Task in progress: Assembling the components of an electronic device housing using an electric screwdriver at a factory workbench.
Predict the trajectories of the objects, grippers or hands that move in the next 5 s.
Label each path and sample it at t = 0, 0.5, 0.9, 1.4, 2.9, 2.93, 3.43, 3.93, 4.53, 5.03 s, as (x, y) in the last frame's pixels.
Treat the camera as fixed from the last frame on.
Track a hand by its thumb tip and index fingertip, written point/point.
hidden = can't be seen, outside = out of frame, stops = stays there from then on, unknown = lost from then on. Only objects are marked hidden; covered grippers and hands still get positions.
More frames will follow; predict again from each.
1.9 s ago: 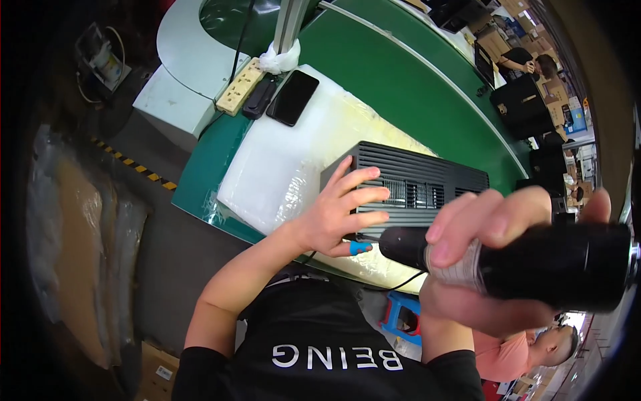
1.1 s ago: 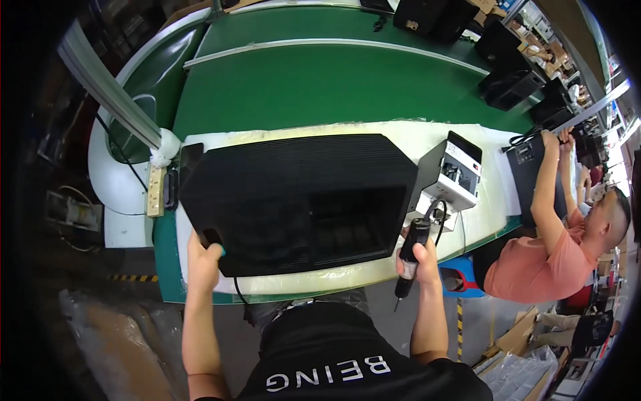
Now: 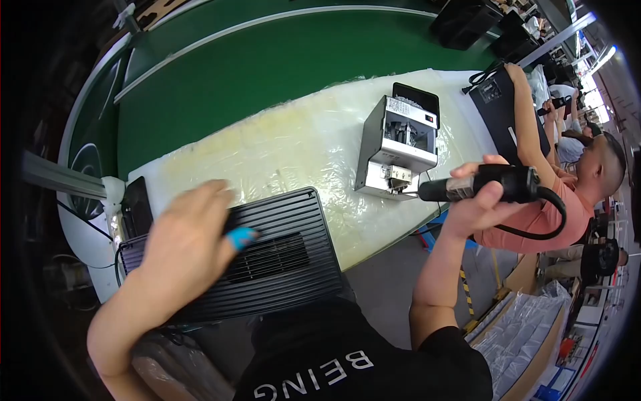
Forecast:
black vented device housing: (245, 263) (242, 281) (244, 289) (243, 291) (235, 261) (233, 261) (233, 263) (230, 264) (250, 240) (236, 239)
black corded electric screwdriver: (476, 186) (501, 183) (448, 177) (414, 152) (106, 147) (94, 150) (68, 207) (62, 188) (471, 173) (515, 202)
left hand: (238, 236)/(221, 198) (319, 221)/(318, 190) (318, 221)/(318, 196) (323, 214)/(310, 204) (237, 234)/(226, 203) (236, 235)/(224, 204) (229, 227)/(218, 210) (222, 233)/(214, 213) (139, 269)/(144, 247) (176, 283)/(167, 261)
right hand: (502, 185)/(526, 169) (560, 192)/(551, 119) unknown

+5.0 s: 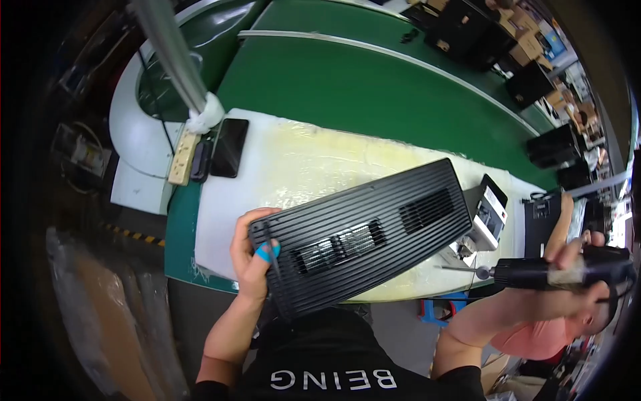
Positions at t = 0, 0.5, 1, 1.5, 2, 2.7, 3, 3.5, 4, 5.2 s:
black vented device housing: (366, 233) (360, 248) (358, 250) (364, 233) (369, 227) (369, 240) (365, 242) (357, 249) (383, 231) (426, 89)
black corded electric screwdriver: (561, 273) (363, 157) (209, 164) (554, 239) (518, 261) (396, 198) (195, 180) (161, 185) (539, 252) (428, 277)
left hand: (274, 240)/(268, 214) (290, 236)/(285, 207) (291, 235)/(286, 206) (278, 233)/(276, 205) (265, 226)/(266, 201) (292, 235)/(288, 205) (297, 234)/(294, 207) (298, 233)/(293, 206) (266, 203)/(278, 210) (456, 27)/(478, 22)
right hand: (600, 282)/(589, 230) (436, 26)/(396, 43) (141, 198)/(277, 71) unknown

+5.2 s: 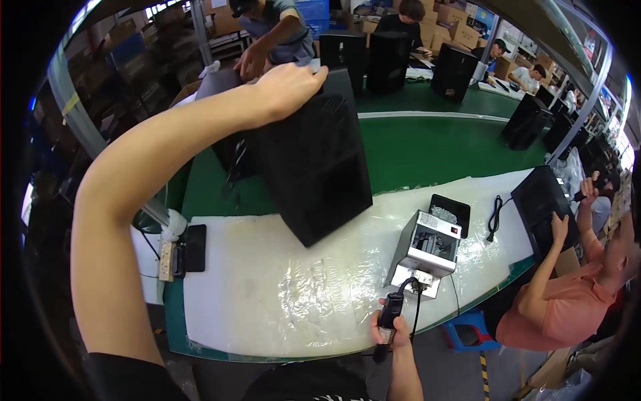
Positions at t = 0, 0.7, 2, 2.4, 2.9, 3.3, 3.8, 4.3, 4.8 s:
black vented device housing: (312, 155) (355, 135) (360, 152) stops
black corded electric screwdriver: (387, 323) (393, 325) (368, 244) stops
left hand: (301, 88)/(321, 67) (355, 125)/(366, 106) (270, 255)/(276, 249) (255, 253)/(258, 245) (257, 235)/(263, 229) (255, 237)/(262, 232) (256, 246)/(263, 242) (242, 231)/(248, 231) (238, 239)/(239, 234)
right hand: (401, 320)/(381, 300) (399, 321)/(380, 302) (301, 238)/(308, 225) (264, 240)/(263, 237) (269, 236)/(268, 233) (267, 243)/(266, 239) (250, 236)/(255, 231) (250, 232)/(253, 228) (258, 231)/(263, 230)

